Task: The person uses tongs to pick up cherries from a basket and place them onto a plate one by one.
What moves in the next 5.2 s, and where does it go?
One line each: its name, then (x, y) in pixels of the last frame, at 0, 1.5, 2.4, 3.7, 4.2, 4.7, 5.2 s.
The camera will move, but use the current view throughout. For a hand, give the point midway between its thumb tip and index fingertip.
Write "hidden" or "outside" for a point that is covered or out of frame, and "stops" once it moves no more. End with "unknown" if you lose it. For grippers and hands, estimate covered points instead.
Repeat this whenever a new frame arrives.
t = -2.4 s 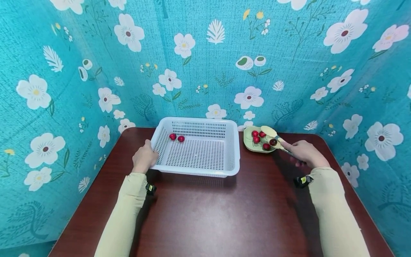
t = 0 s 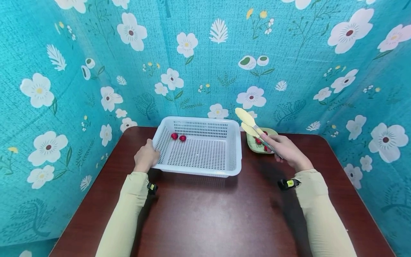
yellow-tipped tongs: (258, 131) (208, 135) (201, 138) (198, 141) (200, 141) (204, 134) (216, 136)
red cherry: (183, 138) (183, 138) (183, 138) (183, 140) (183, 139) (184, 132) (193, 132)
right hand: (266, 140) (213, 139) (206, 137) (204, 144) (206, 144) (211, 139) (224, 142)

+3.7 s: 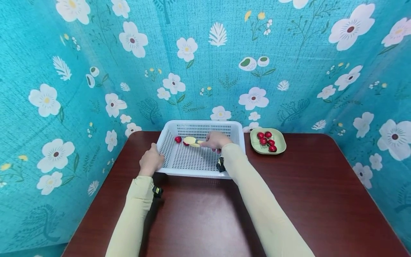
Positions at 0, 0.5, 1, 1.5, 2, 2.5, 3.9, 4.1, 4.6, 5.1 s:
yellow-tipped tongs: (201, 143) (202, 143) (206, 137) (218, 139) (226, 140) (234, 140) (253, 140) (257, 140) (273, 140) (281, 143)
red cherry: (186, 143) (186, 142) (186, 135) (195, 135) (203, 135) (211, 134) (229, 132) (233, 132) (248, 131) (258, 134)
right hand: (207, 147) (209, 146) (214, 141) (226, 143) (235, 146) (244, 146) (262, 146) (267, 146) (283, 147) (291, 151)

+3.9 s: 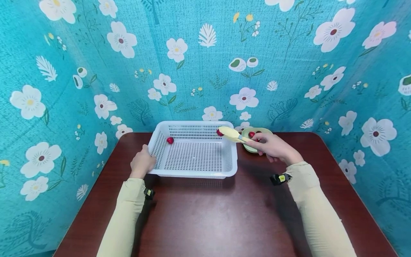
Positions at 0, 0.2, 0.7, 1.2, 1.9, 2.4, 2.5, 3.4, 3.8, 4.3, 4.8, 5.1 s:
yellow-tipped tongs: (243, 139) (248, 140) (263, 139) (271, 142) (269, 145) (269, 143) (269, 142) (264, 135) (253, 136) (235, 139) (215, 137) (201, 134)
red cherry: (220, 132) (224, 132) (239, 131) (249, 133) (248, 137) stops
right hand: (252, 145) (257, 145) (272, 146) (280, 149) (276, 151) (275, 150) (276, 149) (271, 144) (261, 143) (244, 147) (221, 143) (208, 141)

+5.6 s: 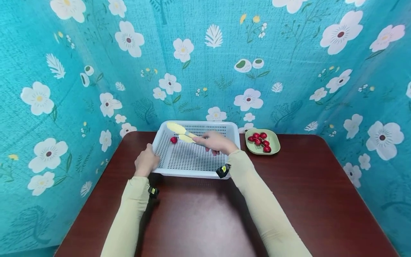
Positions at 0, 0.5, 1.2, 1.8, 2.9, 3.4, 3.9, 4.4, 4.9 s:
yellow-tipped tongs: (191, 136) (190, 141) (188, 144) (189, 144) (203, 135) (215, 135) (225, 137) (238, 138) (254, 139)
red cherry: (174, 140) (174, 140) (172, 142) (173, 142) (182, 131) (192, 129) (202, 130) (214, 129) (230, 129)
right hand: (199, 143) (196, 145) (194, 148) (195, 148) (210, 139) (221, 140) (232, 143) (247, 145) (263, 146)

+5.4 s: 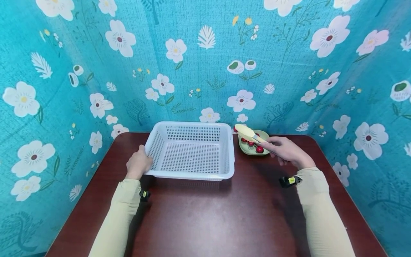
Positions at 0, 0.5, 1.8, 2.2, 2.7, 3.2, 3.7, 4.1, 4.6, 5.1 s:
yellow-tipped tongs: (259, 139) (264, 142) (267, 150) (268, 151) (267, 151) (263, 150) (266, 149) (268, 142) (262, 136) (251, 138)
red cherry: (236, 129) (241, 131) hidden hidden hidden (244, 144) stops
right hand: (267, 148) (273, 150) (276, 157) (276, 158) (276, 158) (271, 158) (274, 157) (275, 150) (270, 145) (259, 147)

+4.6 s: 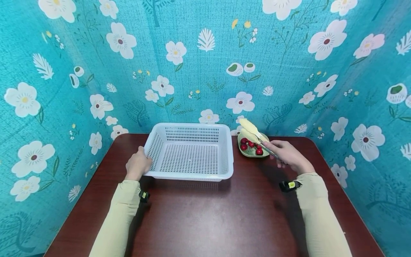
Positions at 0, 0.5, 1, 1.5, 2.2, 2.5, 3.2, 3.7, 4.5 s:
yellow-tipped tongs: (261, 138) (250, 139) (239, 143) (249, 139) (286, 139) (293, 143) (294, 154) (288, 156) (281, 158)
right hand: (268, 147) (257, 148) (250, 152) (257, 146) (293, 144) (301, 149) (303, 160) (297, 162) (289, 163)

